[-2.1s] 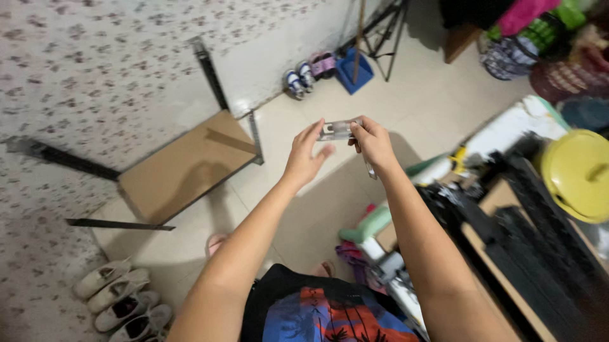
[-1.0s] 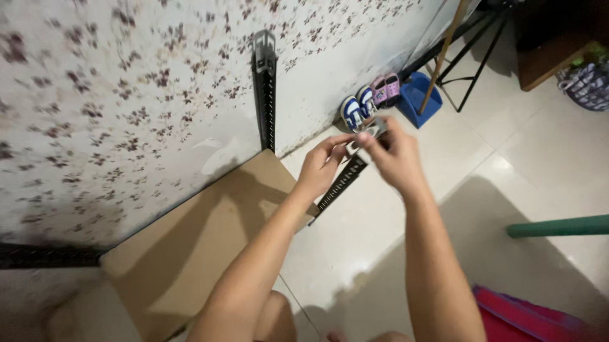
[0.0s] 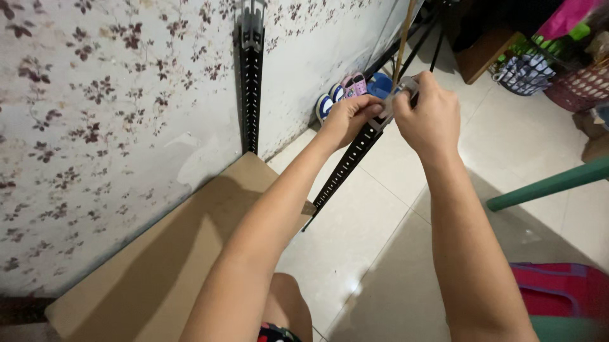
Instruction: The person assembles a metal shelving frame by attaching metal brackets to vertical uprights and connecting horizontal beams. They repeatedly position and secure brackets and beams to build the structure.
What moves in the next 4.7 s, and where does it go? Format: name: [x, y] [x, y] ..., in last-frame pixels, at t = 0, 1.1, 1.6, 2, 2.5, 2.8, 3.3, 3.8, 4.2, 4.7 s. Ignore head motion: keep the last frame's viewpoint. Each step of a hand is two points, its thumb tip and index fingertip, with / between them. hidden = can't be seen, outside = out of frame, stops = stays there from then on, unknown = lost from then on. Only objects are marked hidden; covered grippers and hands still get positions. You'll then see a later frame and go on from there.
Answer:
silver metal connector bracket: [393, 103] [388, 96] [397, 97] [404, 100] [397, 117] [398, 110] [394, 109] [387, 107] [393, 101] [398, 103]
left hand: [379, 109]/[383, 107] [383, 117]/[389, 107] [389, 121]/[394, 117] [394, 122]/[396, 120] [395, 128]/[402, 131] [393, 119]/[397, 125] [388, 128]/[395, 135] [383, 121]/[389, 129] [374, 109]/[387, 123] [375, 106]/[394, 126]
right hand: [404, 87]/[413, 80] [390, 89]/[404, 90] [400, 81]/[411, 79] [404, 96]/[411, 90] [404, 85]/[403, 93] [404, 91]/[402, 94] [396, 79]/[393, 88] [389, 75]/[389, 85] [398, 76]/[395, 87] [412, 68]/[408, 83]

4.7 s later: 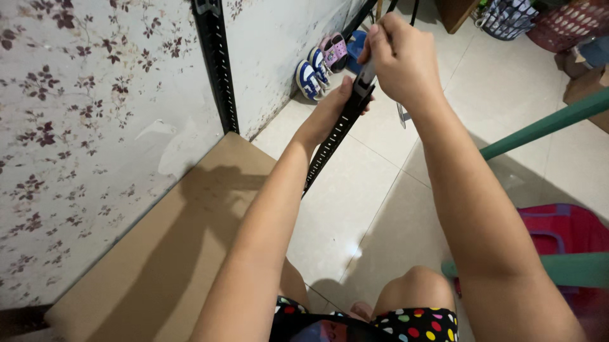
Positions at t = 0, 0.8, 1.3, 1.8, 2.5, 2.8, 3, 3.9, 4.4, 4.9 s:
silver metal connector bracket: [368, 70] [364, 79] [363, 84] [369, 89] [382, 53] [362, 71] [347, 86] [252, 176] hidden hidden
silver metal connector bracket: [402, 113] [403, 112] [398, 116] [400, 117] [420, 89] [403, 102] [390, 111] [70, 264] outside hidden
left hand: [345, 78]/[370, 94] [351, 82]/[369, 88] [367, 97]/[370, 94] [353, 80]/[364, 81] [369, 51]/[375, 59] [357, 49]/[367, 51] [350, 47]/[362, 41] [124, 266]/[103, 243] outside outside
right hand: [375, 26]/[374, 45] [368, 43]/[368, 55] [368, 48]/[365, 61] [379, 54]/[373, 65] [381, 36]/[384, 59] [358, 30]/[363, 42] [355, 29]/[355, 54] [19, 255]/outside outside unknown

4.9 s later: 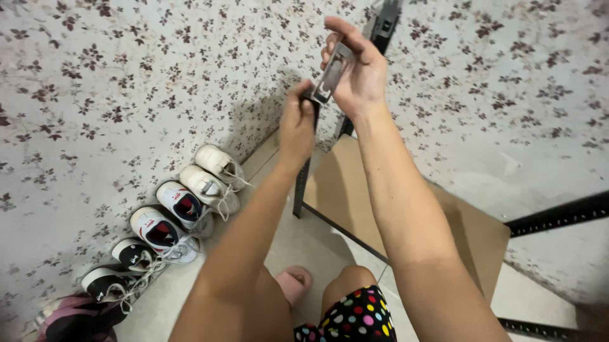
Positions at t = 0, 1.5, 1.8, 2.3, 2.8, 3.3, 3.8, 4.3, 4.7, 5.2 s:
silver metal connector bracket: [332, 73] [322, 78] [327, 64] [316, 74] [322, 74] [326, 70] [317, 70] [315, 75] [323, 65] [327, 61]
left hand: [307, 99]/[307, 82] [337, 115]/[318, 80] [333, 111]/[306, 74] [329, 110]/[312, 70] [334, 111]/[312, 69] [337, 120]/[312, 69] [327, 101]/[303, 70] [337, 103]/[314, 86] [309, 58]/[332, 65] [312, 52]/[334, 54]
right hand: [353, 37]/[333, 24] [328, 60]/[320, 59] [335, 44]/[328, 39] [321, 55]/[323, 55] [336, 47]/[330, 45] [333, 51]/[328, 43] [324, 40]/[318, 28] [316, 48]/[312, 45] [325, 35]/[323, 33] [326, 14]/[314, 23]

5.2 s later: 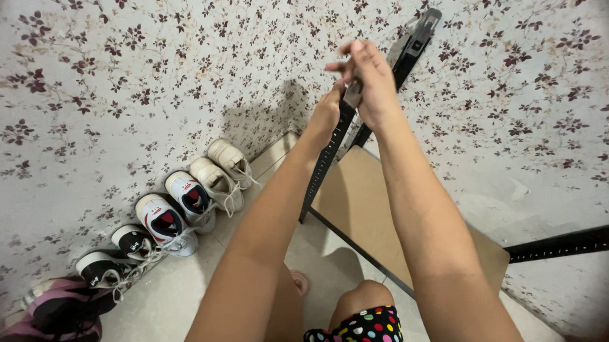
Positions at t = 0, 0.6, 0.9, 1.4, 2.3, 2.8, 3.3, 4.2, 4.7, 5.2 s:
silver metal connector bracket: [354, 89] [368, 95] [360, 93] [359, 95] [364, 92] [373, 75] [345, 84] [321, 93] [305, 106] [308, 100]
left hand: [336, 81]/[355, 86] [344, 92]/[358, 104] [342, 97]/[359, 95] [339, 90]/[355, 89] [363, 114]/[353, 103] [356, 97]/[359, 91] [330, 104]/[333, 92] [325, 134]/[320, 111] [322, 134]/[312, 120] [320, 126]/[299, 119]
right hand: [360, 49]/[347, 55] [371, 45]/[372, 69] [367, 41]/[361, 72] [370, 51]/[359, 78] [383, 42]/[361, 62] [374, 73]/[376, 60] [351, 82]/[352, 73] [331, 93]/[324, 84] [313, 103]/[303, 93] [314, 96]/[304, 86]

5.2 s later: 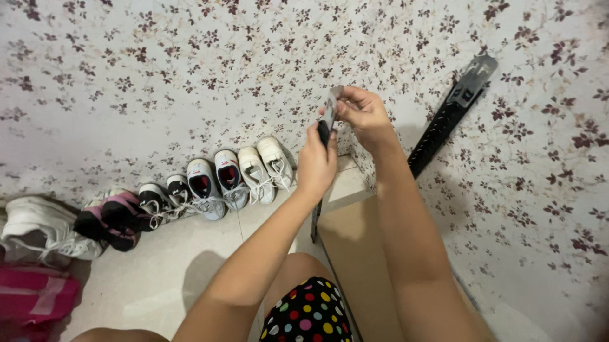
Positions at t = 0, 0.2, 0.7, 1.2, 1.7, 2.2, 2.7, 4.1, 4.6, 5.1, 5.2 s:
silver metal connector bracket: [331, 108] [328, 110] [330, 110] [331, 110] [330, 107] [332, 114] [330, 115] [334, 121] [339, 115] [336, 117] [334, 117]
left hand: [334, 134]/[319, 123] [336, 133]/[323, 133] [334, 134]/[322, 127] [340, 133]/[327, 129] [342, 138]/[322, 119] [339, 141]/[325, 136] [329, 135]/[327, 139] [337, 137]/[332, 138] stops
right hand: [337, 106]/[333, 96] [337, 106]/[332, 96] [338, 109]/[334, 98] [336, 108]/[333, 96] [328, 115]/[327, 101] [327, 123]/[325, 108] [325, 124]/[321, 115] [334, 127]/[328, 115] [332, 114]/[326, 105] [327, 116]/[323, 105] [327, 116]/[324, 106]

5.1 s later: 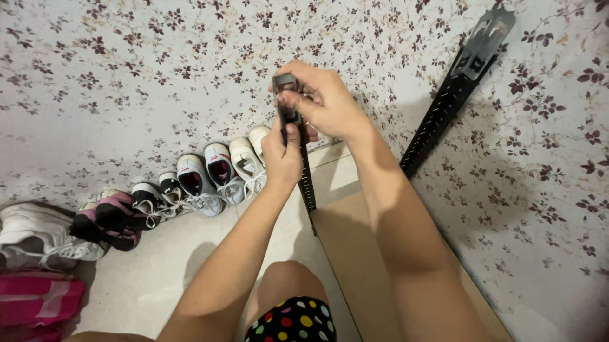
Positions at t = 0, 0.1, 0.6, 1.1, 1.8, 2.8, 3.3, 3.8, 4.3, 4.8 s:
silver metal connector bracket: [286, 97] [285, 97] [280, 101] [271, 100] [292, 103] [287, 104] [276, 124] [276, 124] [276, 124] hidden
left hand: [293, 123]/[302, 115] [291, 120]/[301, 116] [295, 117]/[302, 117] [293, 116]/[302, 127] [299, 118]/[303, 118] [303, 119]/[303, 121] [316, 123]/[305, 127] [329, 129]/[315, 125] [332, 95]/[331, 63] [402, 62]/[398, 29]
right hand: [280, 96]/[275, 83] [281, 96]/[277, 84] [281, 101]/[275, 89] [288, 106]/[276, 85] [296, 110]/[285, 90] [296, 107]/[293, 86] [261, 41]/[253, 43] [264, 46]/[258, 41] [327, 25]/[311, 13] [408, 72]/[421, 47]

